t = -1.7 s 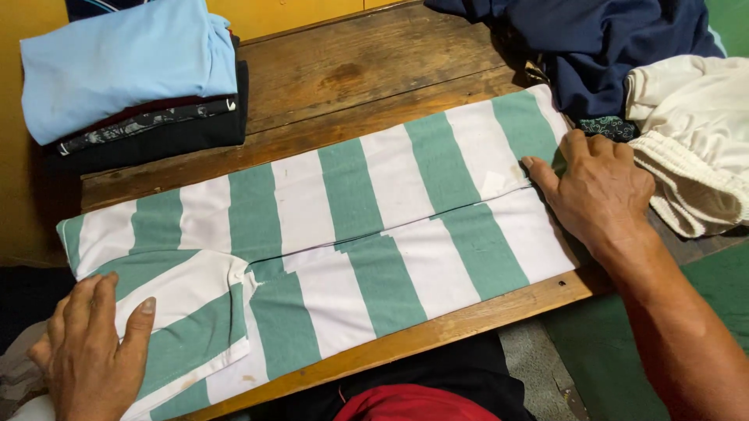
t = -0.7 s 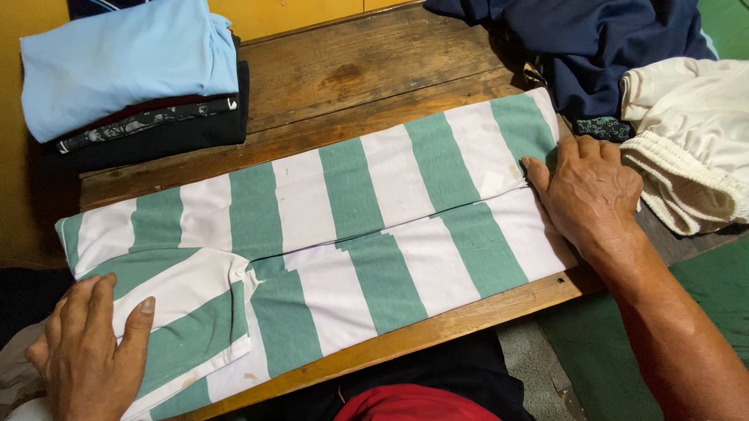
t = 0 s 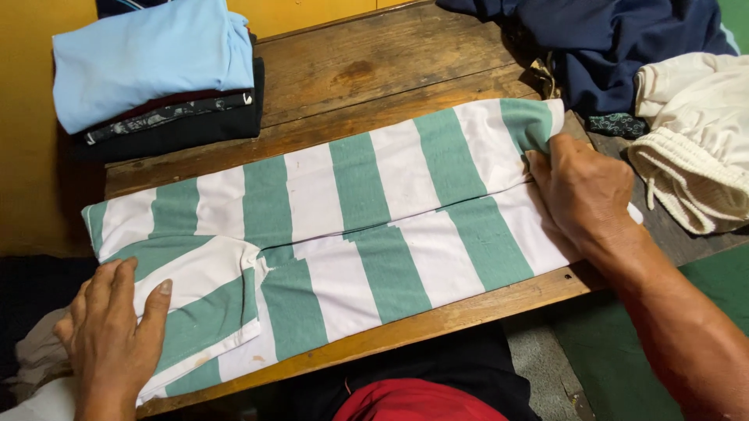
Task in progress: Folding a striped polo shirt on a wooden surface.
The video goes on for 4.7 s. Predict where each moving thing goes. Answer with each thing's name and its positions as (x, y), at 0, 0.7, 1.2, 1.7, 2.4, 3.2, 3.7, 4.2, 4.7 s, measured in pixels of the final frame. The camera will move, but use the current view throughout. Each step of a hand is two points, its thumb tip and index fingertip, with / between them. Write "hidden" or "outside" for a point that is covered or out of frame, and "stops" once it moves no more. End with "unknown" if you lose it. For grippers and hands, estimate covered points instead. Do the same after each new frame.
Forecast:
green and white striped polo shirt: (345, 236) (397, 223) (292, 257) (259, 271) (283, 249) (367, 217) (386, 227) (370, 232) (371, 220)
left hand: (165, 288)/(133, 266) (223, 272)/(184, 249) (150, 274)/(147, 249) (116, 281)/(119, 256) (96, 292)/(101, 260) (261, 373)/(237, 357) (269, 344)/(248, 321) (250, 219)/(246, 215) (251, 158)/(251, 163)
right hand: (537, 148)/(559, 162) (531, 104)/(543, 102) (298, 143)/(305, 104) (122, 251)/(147, 219) (333, 174)/(342, 135) (439, 154)/(477, 165) (476, 283)/(495, 276) (427, 134)/(456, 138) (402, 115)/(428, 115)

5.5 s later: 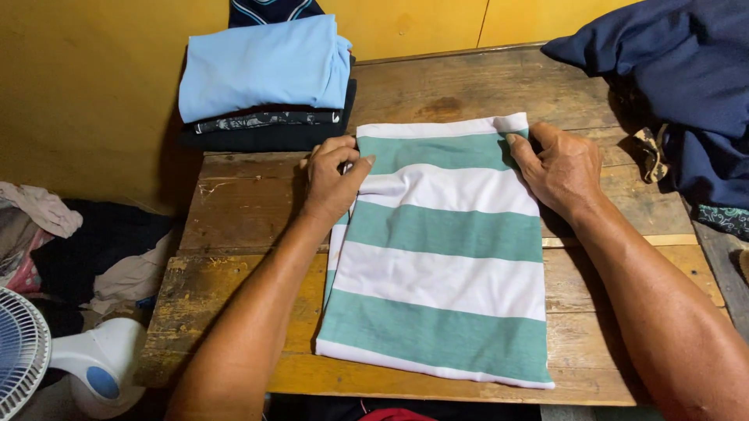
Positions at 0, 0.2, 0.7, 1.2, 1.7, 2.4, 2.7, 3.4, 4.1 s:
green and white striped polo shirt: (440, 243) (441, 241) (440, 240) (440, 243) (434, 246) (434, 245) (426, 245) stops
left hand: (369, 157)/(360, 163) (359, 156)/(355, 163) (327, 232)/(328, 241) (341, 330)/(321, 329) (343, 342)/(325, 346) (338, 341)/(325, 344) (334, 339)/(320, 352) (342, 334)/(317, 347) (326, 339)/(314, 355)
right hand: (513, 142)/(530, 152) (514, 139)/(526, 144) (510, 140)/(525, 129) (516, 139)/(531, 130) (512, 133)/(526, 109) (363, 136)/(378, 129) (362, 121)/(373, 116) (350, 133)/(368, 138) (347, 154)/(357, 144)

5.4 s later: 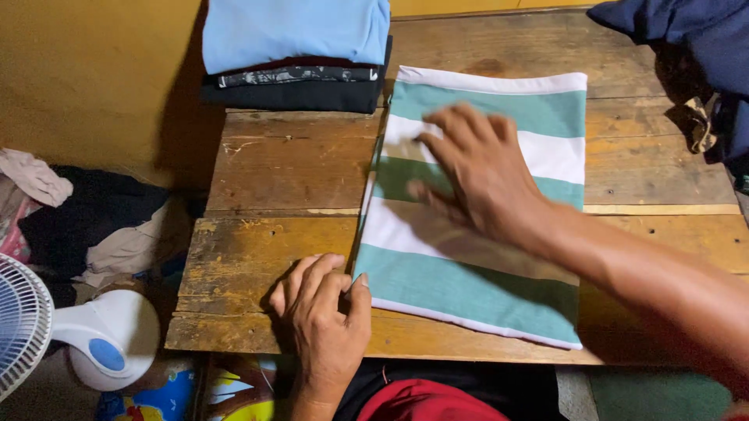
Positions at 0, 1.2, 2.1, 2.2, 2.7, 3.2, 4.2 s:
left hand: (364, 280)/(352, 290) (355, 296)/(376, 270) (487, 297)/(466, 237) (486, 296)/(464, 237) (487, 296)/(464, 237) (493, 299)/(466, 238) (495, 302)/(455, 238)
right hand: (409, 185)/(416, 133) (503, 322)/(491, 255) (507, 173)/(512, 130) (520, 149)/(532, 107) (520, 125)/(538, 87) (413, 177)/(411, 133) (378, 181)/(377, 141)

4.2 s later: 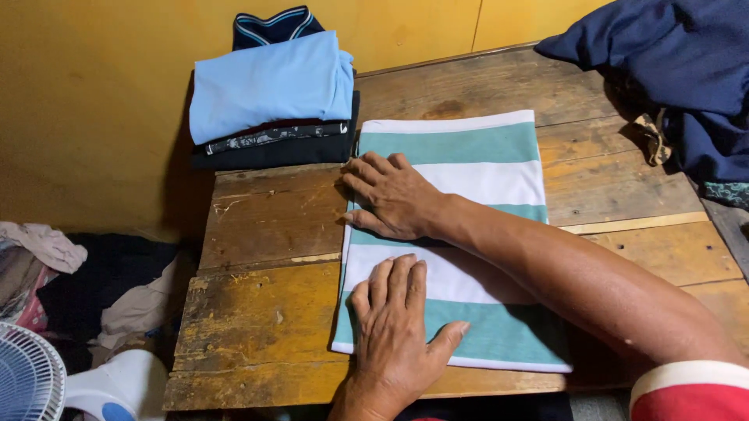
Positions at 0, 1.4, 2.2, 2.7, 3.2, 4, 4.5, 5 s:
left hand: (465, 326)/(421, 267) (460, 329)/(420, 268) (460, 330)/(419, 271) (377, 321)/(357, 276) (400, 265)/(375, 216) (388, 232)/(368, 197) (383, 230)/(369, 198) (390, 245)/(367, 209)
right hand: (347, 220)/(345, 183) (481, 150)/(488, 114) (505, 259)/(506, 204) (505, 257)/(507, 203) (503, 258)/(506, 204) (501, 250)/(501, 205) (411, 336)/(401, 284) (495, 358)/(482, 289)

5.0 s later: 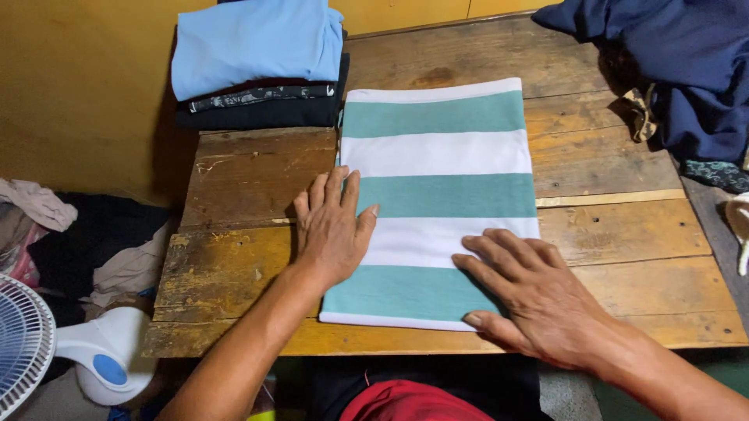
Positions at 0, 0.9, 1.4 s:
left hand: (374, 209)/(353, 173) (391, 295)/(371, 243) (389, 306)/(366, 252)
right hand: (468, 317)/(461, 253) (481, 316)/(474, 251) (385, 281)/(377, 227)

